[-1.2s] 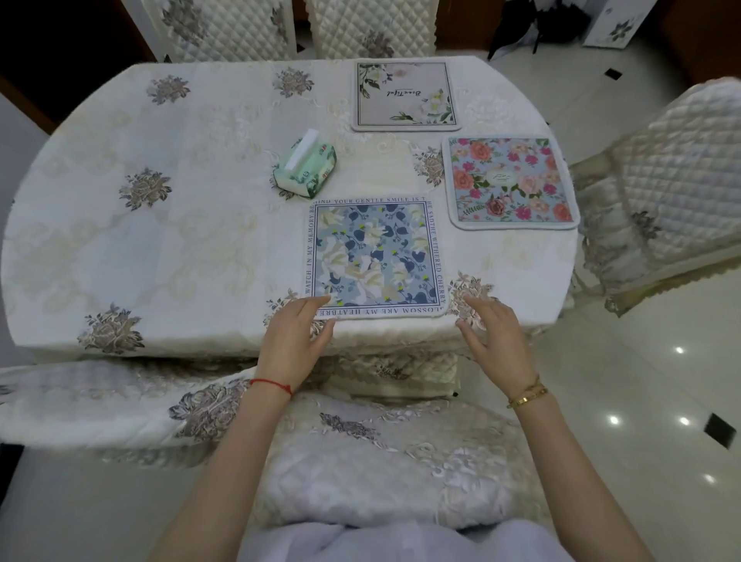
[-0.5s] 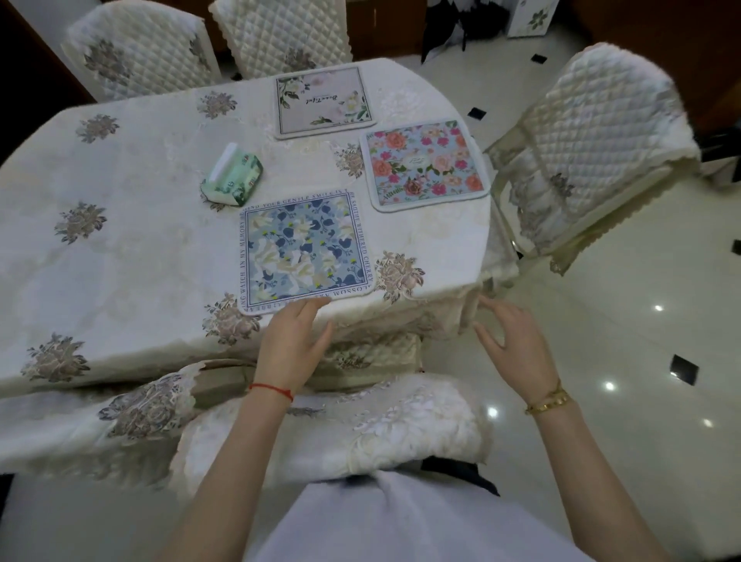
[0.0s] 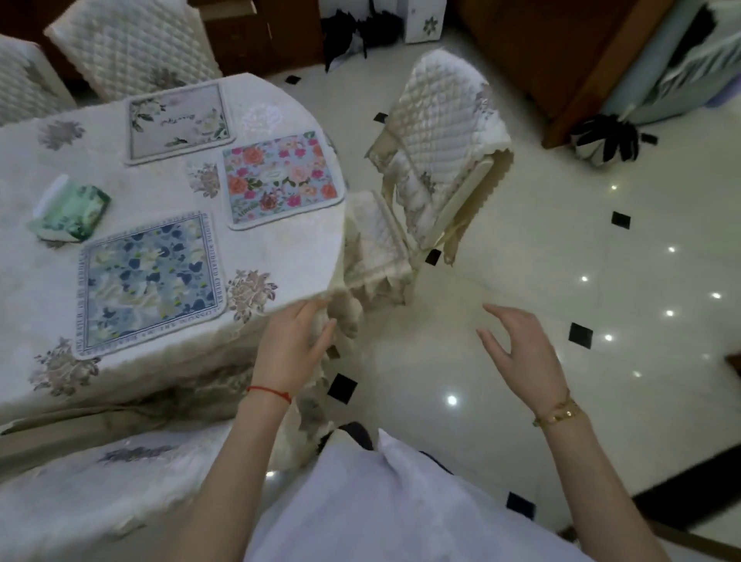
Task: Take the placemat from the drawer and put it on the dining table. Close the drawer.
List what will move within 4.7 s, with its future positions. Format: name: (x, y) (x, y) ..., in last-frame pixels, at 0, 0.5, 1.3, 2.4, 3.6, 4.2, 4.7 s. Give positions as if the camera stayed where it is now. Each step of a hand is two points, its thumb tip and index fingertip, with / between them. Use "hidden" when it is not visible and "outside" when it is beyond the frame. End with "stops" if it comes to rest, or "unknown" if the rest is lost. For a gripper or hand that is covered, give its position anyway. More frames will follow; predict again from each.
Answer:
left hand: (331, 323)/(327, 304) (458, 234)/(456, 221) (556, 67)/(547, 66) outside outside outside outside
right hand: (482, 333)/(487, 310) (574, 270)/(580, 255) (633, 91)/(634, 84) outside outside outside outside

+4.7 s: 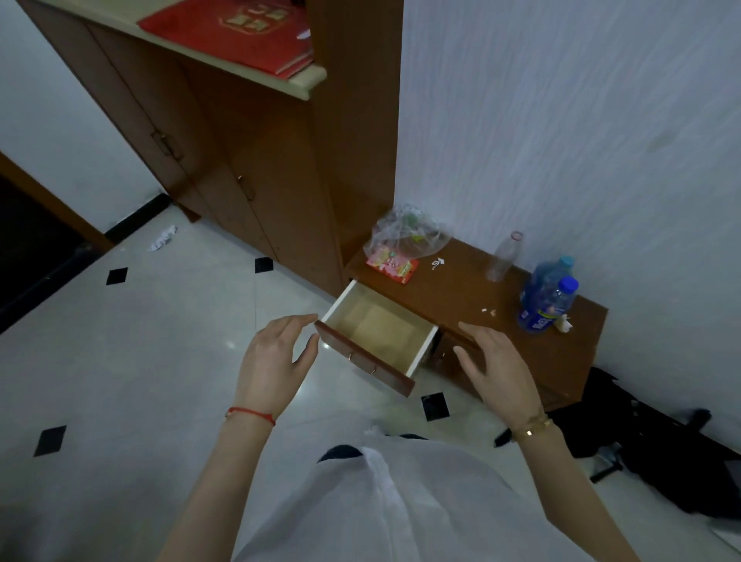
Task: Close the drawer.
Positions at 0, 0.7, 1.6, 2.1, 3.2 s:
wooden drawer with white sides: (376, 337) (376, 337) (376, 337) (377, 337) (390, 318)
left hand: (315, 336)/(314, 320) (267, 270)/(278, 259) (324, 331)/(326, 326) (339, 342)/(342, 335) (354, 324)/(357, 309)
right hand: (459, 350)/(462, 327) (372, 331)/(385, 317) (376, 369)/(384, 360) (384, 366)/(389, 358) (386, 346)/(404, 336)

